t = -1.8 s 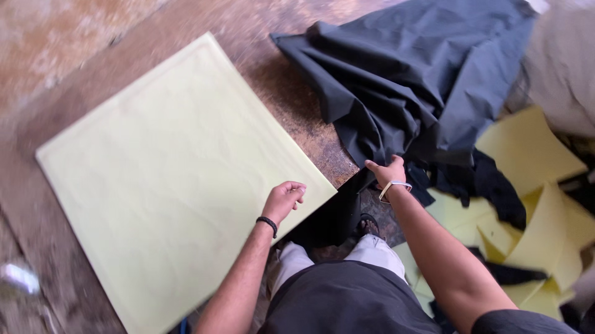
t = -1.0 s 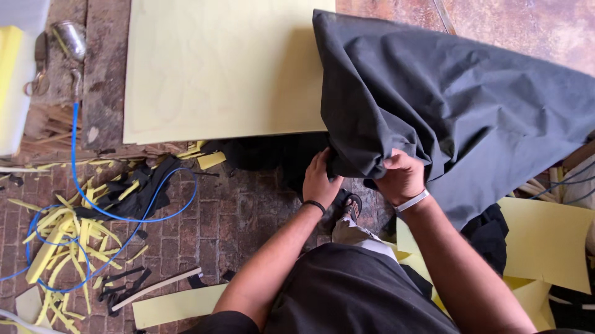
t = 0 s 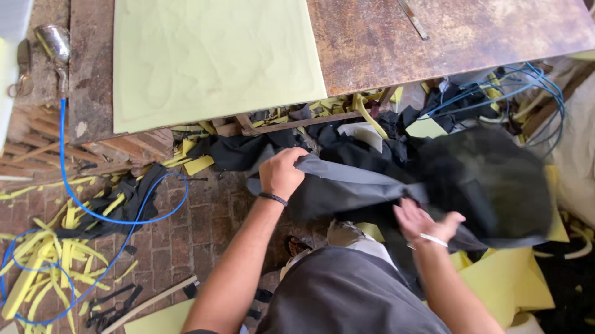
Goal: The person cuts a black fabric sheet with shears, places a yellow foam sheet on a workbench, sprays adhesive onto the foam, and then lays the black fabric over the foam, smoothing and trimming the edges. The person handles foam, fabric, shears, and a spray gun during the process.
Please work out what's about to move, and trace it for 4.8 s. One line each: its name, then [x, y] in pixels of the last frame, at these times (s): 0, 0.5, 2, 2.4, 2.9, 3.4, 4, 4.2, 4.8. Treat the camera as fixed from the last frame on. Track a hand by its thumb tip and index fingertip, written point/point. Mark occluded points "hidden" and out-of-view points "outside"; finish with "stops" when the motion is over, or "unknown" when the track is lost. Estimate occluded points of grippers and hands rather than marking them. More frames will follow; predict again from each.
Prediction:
black fabric sheet: [409, 190] [330, 173] [278, 155] [207, 76] [234, 30] [236, 20] [253, 23] [256, 35] [268, 69]
left hand: [298, 161]/[305, 154] [221, 186]/[232, 171] outside outside outside outside [141, 27]/[132, 26] [157, 69]/[152, 65] [195, 185]/[194, 187]
right hand: [467, 216]/[417, 211] [411, 129]/[396, 124] [536, 58]/[515, 35] outside outside outside [219, 29]/[234, 17] [220, 60]/[230, 49] [219, 150]/[225, 163]

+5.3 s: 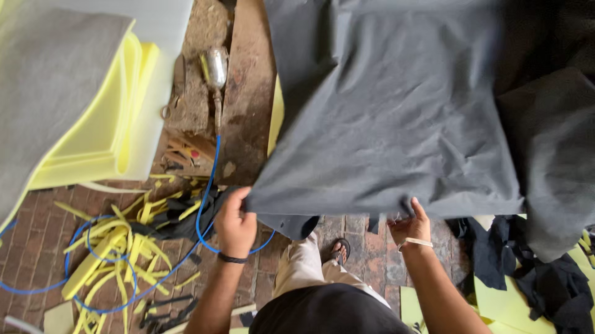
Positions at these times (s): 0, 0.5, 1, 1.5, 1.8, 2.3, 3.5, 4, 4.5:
black fabric sheet: [409, 116] [475, 120] [445, 127] [413, 126] [433, 125] [454, 121] [445, 44] [451, 27] [472, 57]
left hand: [248, 206]/[246, 190] [225, 202]/[234, 191] [232, 246]/[229, 225] [235, 238]/[236, 222] [234, 243]/[236, 228] [296, 149]/[286, 131] [397, 57]/[383, 41] [406, 53]/[393, 35] [454, 53]/[451, 32]
right hand: [414, 198]/[403, 199] [580, 166]/[562, 157] [571, 220]/[576, 220] [539, 217]/[549, 218] [541, 214]/[545, 216] [575, 249]/[576, 245] outside outside [524, 56]/[543, 49]

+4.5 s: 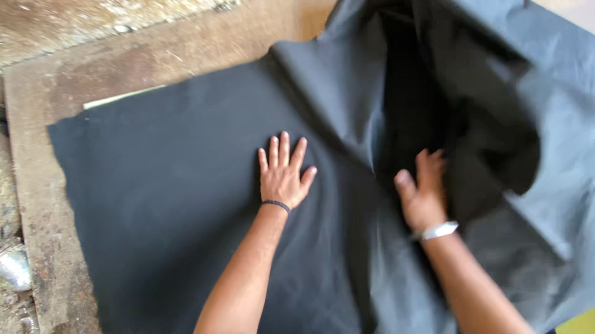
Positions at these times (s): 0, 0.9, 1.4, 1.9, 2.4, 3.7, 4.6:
black fabric sheet: [335, 176] [350, 204] [317, 228] [337, 227] [350, 189] [353, 96] [254, 142]
left hand: [313, 169]/[302, 137] [372, 196]/[361, 164] [395, 251]/[396, 216] [392, 266]/[395, 233] [440, 331]/[453, 292] [327, 41]/[322, 14] [200, 159]/[183, 130]
right hand: [399, 174]/[425, 151] [478, 182]/[487, 185] [427, 305]/[457, 298] [488, 326]/outside [450, 284]/[455, 281] [354, 38]/[356, 20] [257, 83]/[266, 48]

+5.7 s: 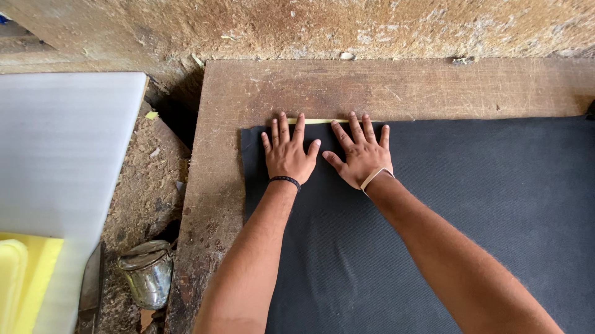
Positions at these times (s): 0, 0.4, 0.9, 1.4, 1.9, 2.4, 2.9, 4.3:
black fabric sheet: [418, 223] [426, 229] [410, 275] outside outside outside [583, 280] outside
left hand: [317, 141]/[300, 114] [317, 151]/[301, 124] [317, 220]/[311, 190] outside/[335, 300] outside outside [533, 274]/[526, 233] [594, 290]/outside
right hand: [323, 153]/[335, 123] [323, 151]/[335, 120] [326, 242]/[329, 203] outside outside outside [578, 274]/outside outside

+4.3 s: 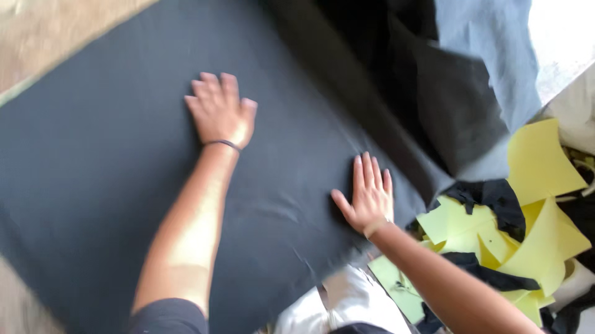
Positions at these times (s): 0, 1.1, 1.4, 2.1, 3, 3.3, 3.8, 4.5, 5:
black fabric sheet: [279, 148] [190, 206] [164, 185] [150, 139] [157, 149] [154, 169] [257, 128] [303, 195] [308, 216]
left hand: [249, 102]/[225, 75] [177, 298]/[136, 296] [122, 238]/[86, 228] [36, 144]/outside [58, 155]/[18, 144] [151, 210]/[113, 200] [264, 215]/[228, 209] [290, 289]/[263, 270] [280, 309]/[249, 295]
right hand: [336, 193]/[364, 157] [249, 234]/[247, 193] [136, 229]/[124, 192] [33, 149]/[19, 120] [79, 130]/[77, 92] [84, 141]/[76, 105] [260, 102]/[260, 66] [353, 238]/[355, 207] [431, 251]/[445, 224]

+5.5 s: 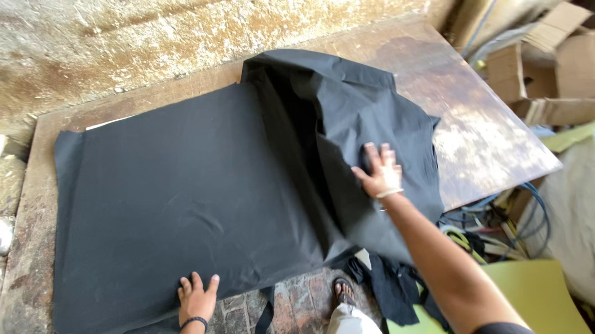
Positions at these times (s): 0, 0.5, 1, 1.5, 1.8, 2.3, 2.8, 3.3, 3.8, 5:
black fabric sheet: [246, 190] [279, 167] [279, 150] [271, 164] [200, 202] [115, 219] [71, 199] [71, 199] [64, 232] [72, 267]
left hand: [215, 277]/[192, 274] [254, 269]/[227, 262] [310, 228]/[274, 214] [308, 244]/[277, 222] [216, 301]/[195, 283] outside outside outside outside [63, 319]/[67, 325]
right hand: [357, 173]/[370, 147] [349, 162]/[346, 157] [310, 141]/[322, 115] [337, 119]/[336, 120] [240, 223]/[237, 212] [115, 303]/[115, 270] [53, 285]/[56, 254] [54, 279]/[62, 254] [49, 309]/[61, 298] outside

